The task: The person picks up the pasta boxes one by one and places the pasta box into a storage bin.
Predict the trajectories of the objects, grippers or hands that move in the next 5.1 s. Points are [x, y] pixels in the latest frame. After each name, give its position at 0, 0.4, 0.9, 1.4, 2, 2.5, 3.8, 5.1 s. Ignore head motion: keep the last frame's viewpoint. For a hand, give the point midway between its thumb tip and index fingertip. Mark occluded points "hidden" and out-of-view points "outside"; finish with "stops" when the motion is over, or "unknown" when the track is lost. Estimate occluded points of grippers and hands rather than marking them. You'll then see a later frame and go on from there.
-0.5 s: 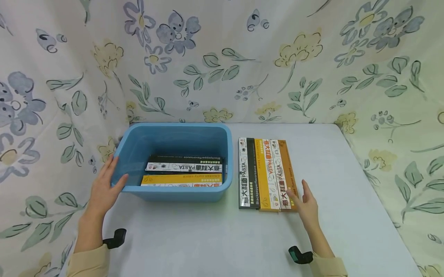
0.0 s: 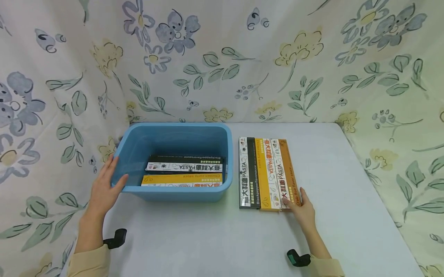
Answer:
orange-brown and white pasta box: [284, 172] [284, 172] [287, 171] [286, 171] [289, 171] [291, 170] [286, 163] [262, 157]
right hand: [294, 194] [292, 196] [295, 195] [294, 195] [298, 194] [302, 194] [301, 188] [282, 182]

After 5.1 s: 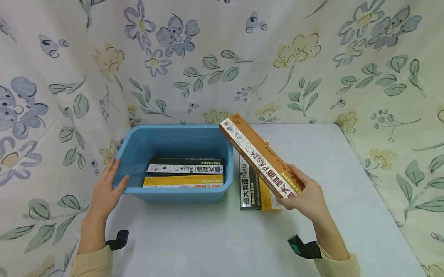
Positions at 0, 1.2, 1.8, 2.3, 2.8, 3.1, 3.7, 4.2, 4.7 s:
orange-brown and white pasta box: [262, 158] [222, 157] [208, 159] [198, 156] [187, 160] [181, 162] [173, 168] [173, 172] [176, 177]
right hand: [282, 182] [247, 178] [238, 175] [226, 166] [214, 165] [206, 163] [189, 164] [182, 169] [184, 176]

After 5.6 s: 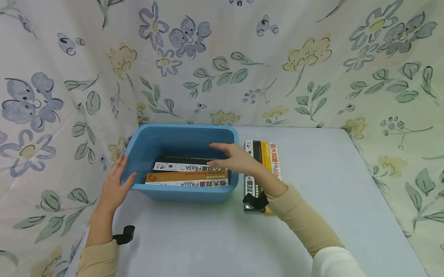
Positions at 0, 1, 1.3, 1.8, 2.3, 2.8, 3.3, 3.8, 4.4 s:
yellow and white pasta box: [272, 168] [272, 168] [272, 168] [272, 168] [277, 170] [277, 170] [279, 173] stops
right hand: [209, 154] [270, 160] [276, 170] [278, 194] [274, 200] [275, 202] [275, 201] [276, 199] [281, 198]

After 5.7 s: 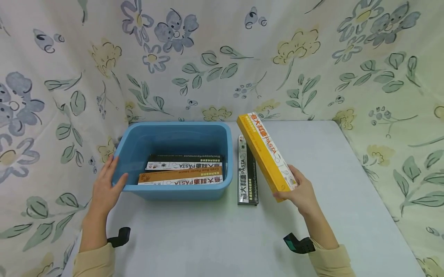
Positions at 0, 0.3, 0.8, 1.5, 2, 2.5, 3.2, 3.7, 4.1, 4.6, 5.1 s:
yellow and white pasta box: [268, 155] [267, 153] [265, 147] [258, 146] [246, 145] [234, 147] [220, 144] [215, 144] [209, 145] [201, 147] [195, 149]
right hand: [281, 179] [282, 178] [283, 172] [278, 170] [268, 168] [260, 167] [247, 162] [241, 161] [236, 161] [229, 160] [221, 156]

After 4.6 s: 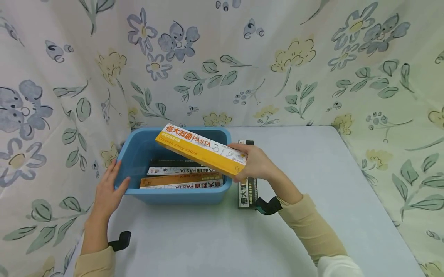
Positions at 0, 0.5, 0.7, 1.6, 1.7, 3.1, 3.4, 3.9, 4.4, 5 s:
yellow and white pasta box: [202, 150] [196, 152] [195, 154] [191, 159] [192, 159] [182, 159] stops
right hand: [229, 163] [221, 160] [220, 160] [208, 159] [207, 159] [193, 156] [193, 156] [193, 147] [207, 128] [250, 142]

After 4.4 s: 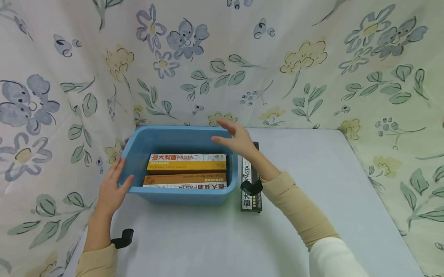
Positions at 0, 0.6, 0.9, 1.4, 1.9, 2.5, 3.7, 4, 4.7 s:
black and white pasta box: [250, 175] [250, 175] [250, 175] [250, 175] [252, 174] [253, 172] [262, 166] [264, 160] [259, 145]
right hand: [214, 129] [257, 144] [264, 161] [262, 181] [253, 192] [252, 195] [268, 187] [274, 181] [277, 167]

